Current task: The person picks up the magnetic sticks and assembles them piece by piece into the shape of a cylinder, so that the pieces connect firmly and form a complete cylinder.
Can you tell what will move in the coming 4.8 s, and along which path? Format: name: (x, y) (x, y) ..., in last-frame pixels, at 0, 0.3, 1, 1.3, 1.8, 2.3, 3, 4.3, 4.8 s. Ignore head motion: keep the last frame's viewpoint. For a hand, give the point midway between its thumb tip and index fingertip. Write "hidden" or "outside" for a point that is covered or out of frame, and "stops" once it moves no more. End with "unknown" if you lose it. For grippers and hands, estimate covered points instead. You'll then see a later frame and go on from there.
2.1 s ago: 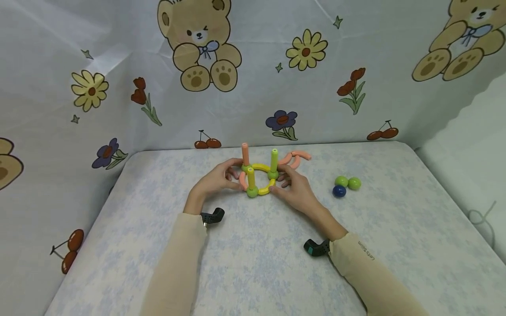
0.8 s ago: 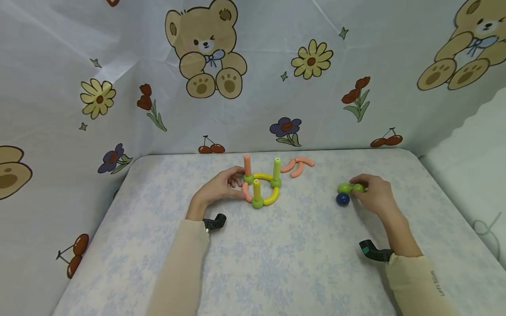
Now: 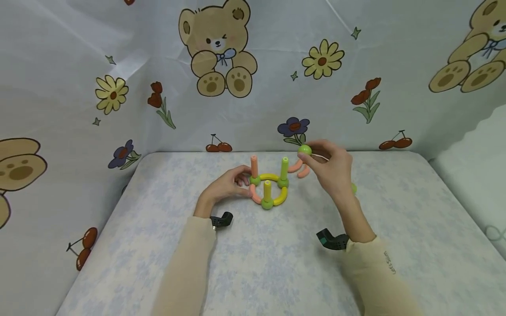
green magnetic ball: (304, 152) (288, 155) (287, 157) (284, 155) (275, 150) stops
green magnetic ball: (353, 189) (353, 189) (353, 189) (350, 187) (346, 184) (342, 182) (294, 163) (279, 172) (279, 172)
right hand: (307, 150) (290, 153) (303, 148) (320, 154) (348, 182) (346, 180) (299, 162) (300, 172) (304, 174)

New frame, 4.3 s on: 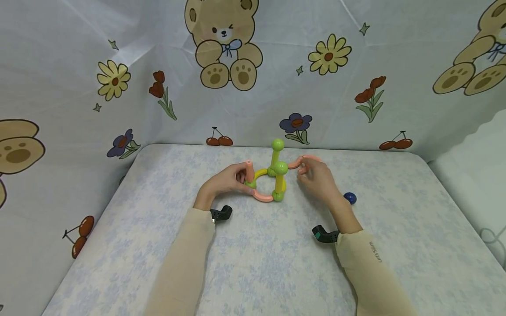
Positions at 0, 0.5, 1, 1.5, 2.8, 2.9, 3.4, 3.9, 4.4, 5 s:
pink curved magnetic stick: (302, 169) (304, 171) (303, 176) (303, 163) (300, 162) (299, 160) (294, 157) (290, 157) (286, 156) (286, 154)
right hand: (302, 169) (305, 171) (305, 175) (305, 166) (301, 158) (302, 156) (300, 151) (296, 153) (294, 151) (280, 165)

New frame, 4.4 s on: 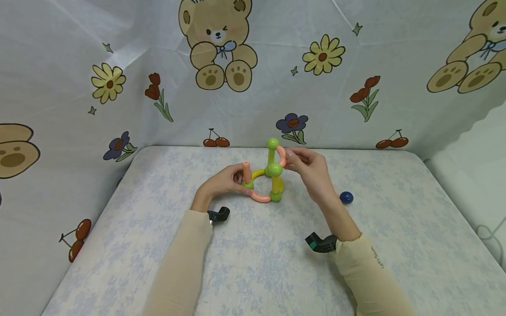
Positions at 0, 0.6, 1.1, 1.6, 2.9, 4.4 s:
green magnetic ball: (273, 143) (273, 143) (270, 139) (261, 143) (253, 149) (250, 147)
green magnetic ball: (275, 169) (275, 169) (282, 163) (283, 163) (286, 152) (282, 147)
pink curved magnetic stick: (282, 156) (282, 154) (283, 148) (275, 149) (269, 145) (266, 142)
left hand: (253, 187) (253, 187) (253, 188) (257, 168) (261, 173) (258, 172)
right hand: (290, 151) (276, 165) (277, 171) (272, 175) (281, 175) (347, 195)

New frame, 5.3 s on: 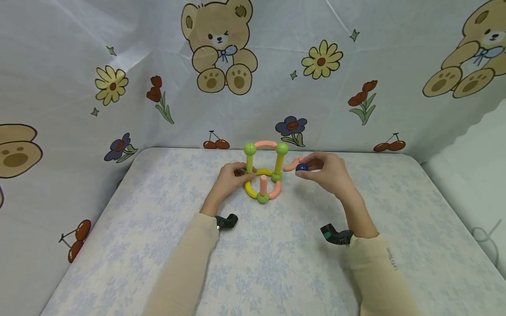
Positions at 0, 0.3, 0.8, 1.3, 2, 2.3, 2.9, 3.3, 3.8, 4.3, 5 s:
dark blue magnetic ball: (302, 169) (282, 163) (263, 170) stops
pink curved magnetic stick: (291, 165) (291, 165) (291, 165) (291, 165) (291, 165) (290, 166) (297, 173) (298, 176) (296, 175) (290, 171) (282, 163)
right hand: (302, 169) (284, 164) (265, 171) (289, 156) (290, 171) (291, 175) (299, 170) (301, 175) (298, 175) (292, 171) (285, 161)

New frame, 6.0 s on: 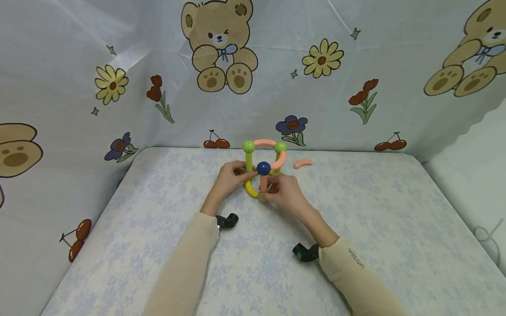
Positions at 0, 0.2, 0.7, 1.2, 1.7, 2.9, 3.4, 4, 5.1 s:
magnetic stick and ball frame: (263, 174) (263, 170) (265, 166) (269, 165) (273, 172) (267, 176) (266, 175) (261, 165) (264, 167)
green magnetic ball: (248, 147) (247, 146) (246, 148) (252, 156) (269, 171) (265, 178) (264, 179) (265, 165) (276, 166)
green magnetic ball: (281, 147) (278, 141) (273, 136) (267, 135) (262, 145) (253, 153) (252, 152) (245, 145) (249, 151)
dark blue magnetic ball: (263, 168) (268, 164) (280, 159) (289, 153) (295, 151) (286, 154) (285, 153) (275, 140) (275, 139)
pink curved magnetic stick: (265, 142) (262, 139) (258, 137) (254, 142) (257, 159) (251, 169) (250, 169) (248, 160) (258, 165)
pink curved magnetic stick: (280, 161) (281, 155) (284, 145) (281, 139) (280, 142) (270, 147) (268, 147) (259, 136) (259, 139)
pink curved magnetic stick: (303, 162) (303, 162) (303, 162) (303, 162) (303, 162) (300, 166) (304, 177) (301, 171) (299, 157)
left hand: (257, 172) (256, 170) (256, 171) (264, 181) (266, 190) (260, 179) (259, 178) (254, 169) (257, 174)
right hand: (264, 194) (267, 189) (276, 182) (283, 176) (287, 174) (304, 170) (304, 176) (299, 171) (297, 157)

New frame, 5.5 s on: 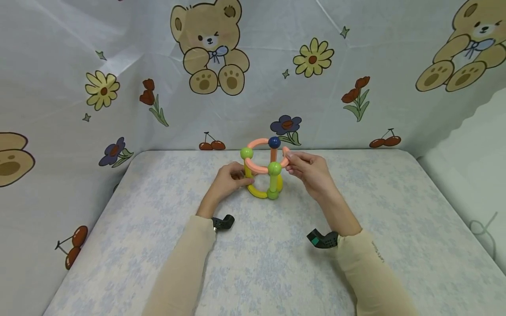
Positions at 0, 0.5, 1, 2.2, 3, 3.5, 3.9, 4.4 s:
green magnetic ball: (247, 153) (248, 153) (251, 154) (254, 148) stops
dark blue magnetic ball: (274, 142) (276, 142) (279, 144) (286, 149) stops
pink curved magnetic stick: (257, 142) (260, 142) (262, 142) (269, 143) (272, 143) stops
left hand: (256, 177) (258, 178) (260, 178) (262, 175) (263, 181) (251, 157) (261, 151) (260, 151)
right hand: (290, 155) (291, 153) (284, 164) (283, 174) (283, 182) (292, 160) stops

